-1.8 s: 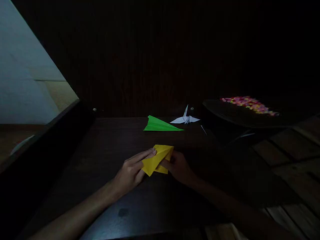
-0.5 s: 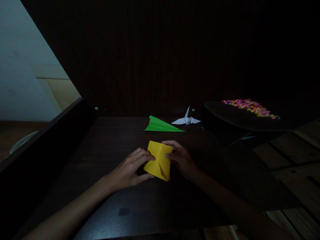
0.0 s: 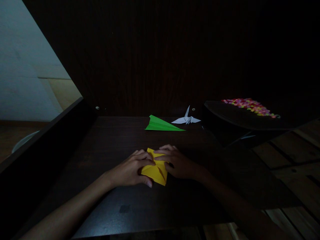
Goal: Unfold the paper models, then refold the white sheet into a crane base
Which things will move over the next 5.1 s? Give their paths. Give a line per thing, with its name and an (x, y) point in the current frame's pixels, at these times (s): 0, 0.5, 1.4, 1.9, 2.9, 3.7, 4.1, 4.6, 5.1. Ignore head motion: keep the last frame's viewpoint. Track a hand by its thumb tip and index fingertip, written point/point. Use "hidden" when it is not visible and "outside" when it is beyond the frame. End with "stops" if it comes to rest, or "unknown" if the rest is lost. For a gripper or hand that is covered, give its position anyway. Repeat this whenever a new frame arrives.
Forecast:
yellow origami paper: (155, 167) (156, 168) (158, 156) (156, 156) (142, 161) (146, 163) (149, 165) (146, 165) (147, 169)
left hand: (153, 188)/(158, 167) (153, 185)/(156, 167) (145, 155)/(150, 154) (144, 150)/(143, 153) (145, 150)/(141, 149) (151, 155)/(147, 148) (155, 164)/(151, 152) (152, 162)/(150, 152) (152, 164)/(144, 155)
right hand: (166, 164)/(153, 162) (166, 163)/(160, 164) (162, 151)/(164, 143) (163, 157)/(166, 139) (152, 176)/(153, 161) (154, 174)/(159, 155) (157, 172)/(162, 157) (156, 179)/(161, 159) (159, 186)/(163, 162)

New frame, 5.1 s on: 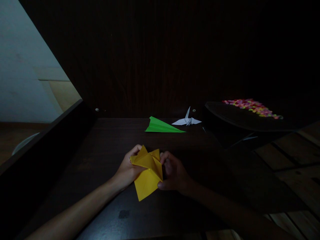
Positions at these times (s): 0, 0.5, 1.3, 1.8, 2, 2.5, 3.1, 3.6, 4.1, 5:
yellow origami paper: (147, 172) (155, 179) (161, 181) (160, 165) (156, 157) (156, 152) (155, 147) (150, 140) (138, 136) (123, 170)
left hand: (153, 168)/(144, 158) (147, 175)/(145, 163) (140, 202)/(143, 179) (143, 177)/(151, 162) (144, 162)/(147, 151) (145, 155)/(146, 146) (138, 146)/(134, 148) (129, 137)/(122, 139) (115, 133)/(108, 135) (116, 172)/(118, 153)
right hand: (159, 191)/(163, 165) (173, 185)/(168, 163) (189, 174)/(171, 159) (187, 163)/(174, 152) (181, 163)/(177, 150) (178, 150)/(181, 145) (179, 148)/(184, 143) (174, 144)/(180, 138) (161, 131)/(159, 129) (132, 135)/(124, 130)

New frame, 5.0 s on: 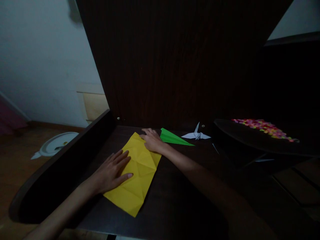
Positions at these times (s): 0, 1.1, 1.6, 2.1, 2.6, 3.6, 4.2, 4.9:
yellow origami paper: (135, 173) (131, 170) (125, 169) (109, 126) (115, 153) (117, 152) (117, 151) (118, 145)
green origami paper: (173, 138) (173, 138) (173, 138) (173, 138) (173, 138) (173, 138) (171, 143) (162, 138)
left hand: (130, 174)/(132, 156) (124, 178)/(121, 157) (112, 166)/(106, 148) (112, 150)/(127, 134) (136, 142)/(128, 131) (138, 138)/(136, 130) (136, 135)/(128, 129) (167, 151)/(162, 148)
right hand: (145, 142)/(138, 137) (139, 136)/(134, 132) (135, 175)/(138, 151) (142, 164)/(138, 149) (161, 163)/(156, 155) (174, 143)/(172, 139) (177, 145)/(172, 141) (170, 141)/(166, 142)

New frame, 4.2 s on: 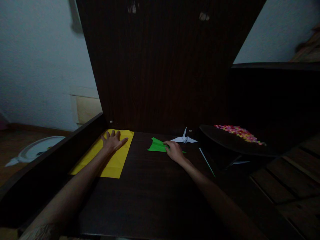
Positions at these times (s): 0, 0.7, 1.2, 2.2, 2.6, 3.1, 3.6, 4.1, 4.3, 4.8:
yellow origami paper: (107, 153) (109, 147) stops
green origami paper: (160, 146) (151, 140) (140, 141) (158, 137) (157, 140) (154, 141) (158, 140) (158, 140) (155, 137) (158, 137)
left hand: (127, 138)/(120, 133) (155, 152)/(151, 150) (146, 155)/(139, 162) (148, 151)/(149, 154) (149, 151)/(148, 155) (153, 152)/(148, 149) (153, 153)/(147, 151) (150, 149)/(148, 150) (149, 149)/(147, 149) (148, 148)/(143, 145)
right hand: (167, 148)/(162, 145) (158, 143)/(155, 144) (156, 144)/(155, 151) (154, 148)/(154, 154) (153, 150)/(155, 154) (154, 150)/(154, 152) (155, 150)/(155, 152) (157, 149)/(159, 148) (159, 148)/(162, 145) (155, 151)/(161, 149)

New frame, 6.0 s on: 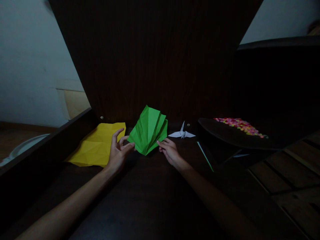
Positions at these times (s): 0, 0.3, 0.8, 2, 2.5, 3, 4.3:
green origami paper: (149, 131) (151, 132) (143, 147) (146, 149) (155, 154) (160, 182) (158, 185)
left hand: (135, 144)/(124, 130) (138, 150)/(139, 137) (145, 159)/(151, 148) (156, 174)/(156, 149) (147, 148)/(152, 138) (156, 157)/(155, 150) (158, 191)/(159, 168)
right hand: (156, 142)/(161, 143) (161, 138)/(167, 138) (153, 149)/(157, 147) (163, 149)/(161, 148) (162, 144)/(162, 129) (164, 154)/(165, 147) (151, 166)/(146, 154)

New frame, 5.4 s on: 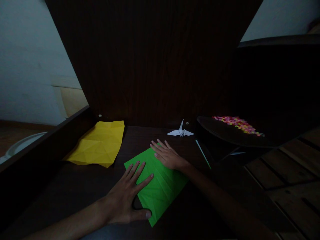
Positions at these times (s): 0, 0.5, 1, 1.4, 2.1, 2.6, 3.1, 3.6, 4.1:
green origami paper: (157, 182) (159, 186) (164, 189) (160, 183) (161, 179) (159, 174) (156, 171) (154, 171) (153, 175)
left hand: (147, 218)/(153, 176) (145, 171)/(147, 158) (154, 165)/(152, 155) (153, 160)/(149, 158) (152, 162)/(154, 158) (150, 163)/(152, 155) (146, 156)/(154, 155) (144, 151)/(149, 150) (143, 158)/(151, 158)
right hand: (155, 155)/(149, 145) (158, 160)/(155, 151) (162, 157)/(162, 156) (165, 155)/(163, 152) (166, 159)/(163, 152) (165, 159)/(162, 148) (168, 154)/(164, 151) (156, 174)/(144, 170) (153, 185)/(145, 169)

